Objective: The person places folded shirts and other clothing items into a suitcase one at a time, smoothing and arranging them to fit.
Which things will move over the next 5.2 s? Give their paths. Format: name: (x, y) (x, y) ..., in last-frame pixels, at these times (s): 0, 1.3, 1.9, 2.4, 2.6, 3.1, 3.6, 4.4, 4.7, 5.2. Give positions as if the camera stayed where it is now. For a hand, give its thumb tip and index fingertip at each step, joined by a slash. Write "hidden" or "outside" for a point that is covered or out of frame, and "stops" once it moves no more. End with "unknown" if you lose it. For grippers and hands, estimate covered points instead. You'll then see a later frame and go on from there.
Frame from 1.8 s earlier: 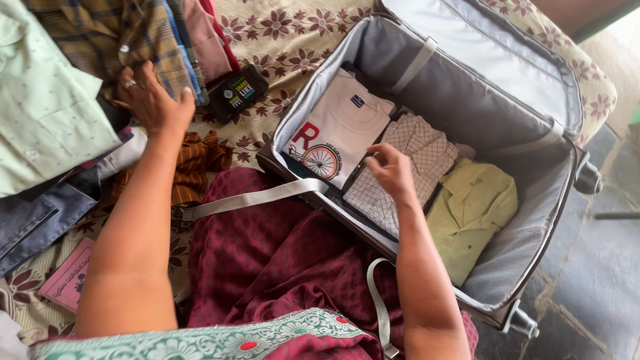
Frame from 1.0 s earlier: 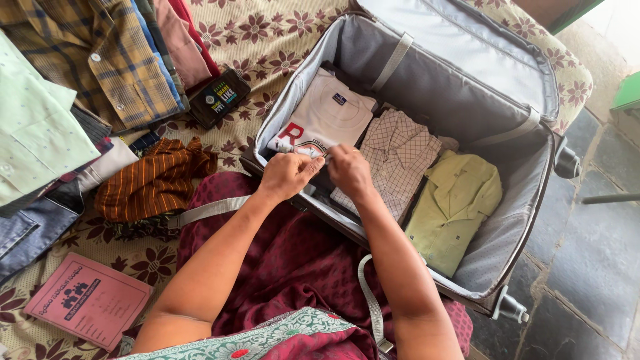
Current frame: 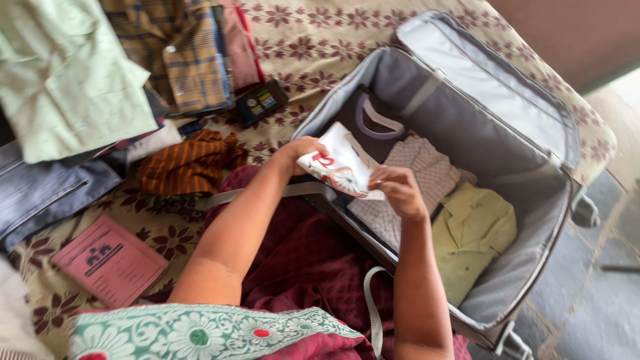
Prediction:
white T-shirt with bicycle print: (342, 163) (98, 72) stops
dark grey T-shirt with blue lettering: (368, 125) (368, 125) (368, 125) (368, 125) (376, 127) (381, 123) (356, 157) (302, 162) (192, 122) outside
left hand: (326, 152)/(330, 149) (70, 97)/(23, 66) (357, 159)/(360, 146) (344, 145)/(336, 132) (339, 137)/(325, 123) (319, 124)/(316, 131) (321, 119)/(344, 138) (290, 143)/(304, 134) (186, 105)/(195, 101) outside
right hand: (381, 193)/(371, 191) (389, 161)/(385, 159) (347, 193)/(348, 175) (350, 198)/(348, 180) (351, 184)/(348, 177) (385, 162)/(384, 160) (385, 184)/(383, 178) (398, 161)/(396, 164) (385, 171)/(387, 167) (382, 173)/(385, 169)

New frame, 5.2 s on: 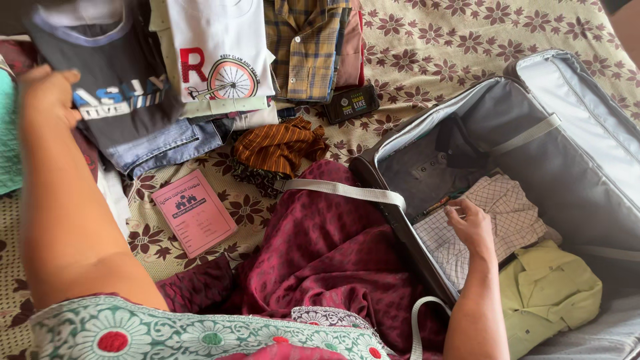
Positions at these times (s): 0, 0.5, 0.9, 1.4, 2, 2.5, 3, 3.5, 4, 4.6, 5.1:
dark grey T-shirt with blue lettering: (105, 72) (226, 126) (226, 126) (226, 126) (226, 126) (226, 126) (226, 126) (226, 126) (226, 126) (226, 126) hidden
white checked shirt: (485, 225) (485, 225) (485, 225) (485, 225) (501, 208) (475, 216) (459, 223) (413, 195) (252, 22) (231, 35) (231, 35)
left hand: (73, 64)/(59, 60) (203, 94)/(178, 56) (424, 190)/(438, 170) (440, 212)/(440, 195) (449, 203)/(438, 188) (455, 171)/(467, 208) (452, 203)/(458, 212) (395, 170)/(419, 166) (244, 35)/(258, 35) (189, 55)/(162, 33) (458, 203)/(462, 189)
right hand: (448, 208)/(451, 204) (464, 213)/(466, 209) (439, 239)/(450, 234) (440, 261)/(443, 231) (473, 241)/(470, 230) (475, 249)/(468, 229) (501, 227)/(493, 220) (503, 225)/(502, 227) (494, 230)/(495, 231) (488, 228)/(490, 228) (430, 271)/(435, 243)

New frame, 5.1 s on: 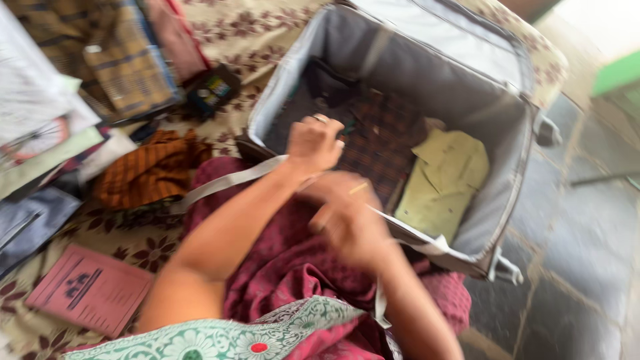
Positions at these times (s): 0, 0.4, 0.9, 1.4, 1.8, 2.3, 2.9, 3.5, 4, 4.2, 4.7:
lime green collared shirt: (443, 182) (443, 182) (443, 182) (443, 182) (445, 172) (455, 160) (375, 175) (359, 181) (342, 153) (274, 132) (110, 37)
left hand: (339, 146)/(336, 131) (355, 187)/(353, 170) (352, 190)/(351, 173) (354, 191)/(355, 170) (354, 190)/(355, 168) (363, 183)/(360, 166) (354, 132)/(366, 165) (350, 165)/(360, 156) (324, 143)/(338, 111) (256, 125)/(262, 94) (56, 27)/(18, 3)
right hand: (322, 221)/(312, 195) (261, 298)/(241, 259) (424, 186)/(429, 177) (418, 229)/(425, 210) (426, 216)/(422, 208) (451, 195)/(449, 185) (351, 206)/(345, 192) (415, 198)/(415, 188) (412, 207)/(414, 203) (412, 207)/(416, 205) (410, 210)/(416, 209)

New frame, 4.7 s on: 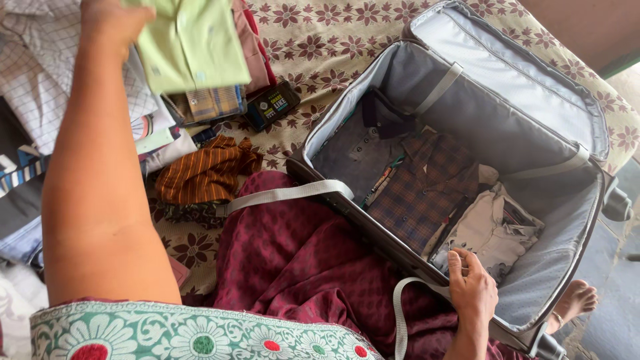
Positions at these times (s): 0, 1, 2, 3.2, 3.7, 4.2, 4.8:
lime green collared shirt: (192, 35) (216, 66) stops
white shirt with grey floral print: (490, 235) (490, 235) (490, 235) (501, 213) (402, 202) (399, 208) (393, 186)
left hand: (148, 20)/outside (418, 201)/(424, 179) (404, 229)/(404, 203) (410, 204)/(401, 197) (390, 152)/(409, 183) (390, 184)/(401, 184) (373, 170)/(383, 166)
right hand: (453, 252)/(458, 250) (474, 249)/(462, 243) (450, 265)/(455, 254) (500, 239)/(502, 230) (408, 233)/(403, 220) (395, 258)/(398, 239) (432, 247)/(432, 239)

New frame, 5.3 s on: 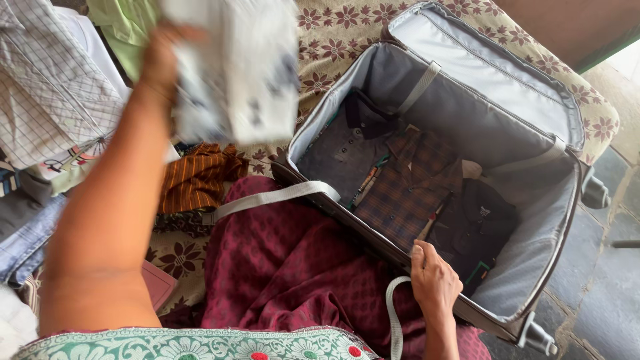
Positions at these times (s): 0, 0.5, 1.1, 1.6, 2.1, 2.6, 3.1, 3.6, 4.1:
white shirt with grey floral print: (235, 65) (168, 43) (156, 29) (155, 28) (182, 49) stops
slate polo shirt with green print: (475, 232) (475, 232) (475, 232) (475, 232) (475, 232) (475, 232) (475, 232) (475, 232) (476, 218)
left hand: (179, 27)/(199, 31) (181, 39)/outside (195, 45)/outside (199, 47)/outside (320, 113)/(310, 72) (395, 209)/(389, 182) (394, 209)/(386, 183) (391, 210)/(385, 184) (389, 211)/(383, 186)
right hand: (418, 246)/(418, 242) (419, 242)/(419, 241) (425, 241)/(424, 241) (421, 239)/(420, 237) (415, 231)/(414, 229) (409, 241)/(413, 234) (457, 244)/(462, 236) (445, 256)/(442, 253) (436, 262)/(437, 255)

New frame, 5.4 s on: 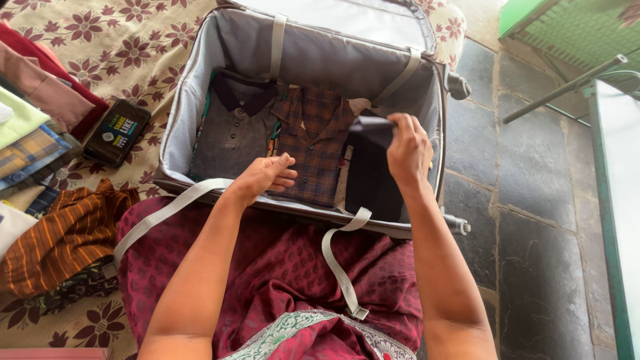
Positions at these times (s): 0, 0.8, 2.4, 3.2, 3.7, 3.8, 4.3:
slate polo shirt with green print: (378, 132) (284, 203) outside outside stops
left hand: (286, 154)/(292, 162) (288, 160)/(296, 168) outside (249, 140)/(238, 145) (228, 154)/(228, 159) (228, 154)/(227, 162) (244, 158)/(226, 164)
right hand: (396, 128)/(391, 119) (270, 268)/(248, 243) (350, 191)/(357, 182) (351, 188)/(350, 181) (314, 173)/(316, 155) (301, 170)/(299, 151) (308, 202)/(295, 182)

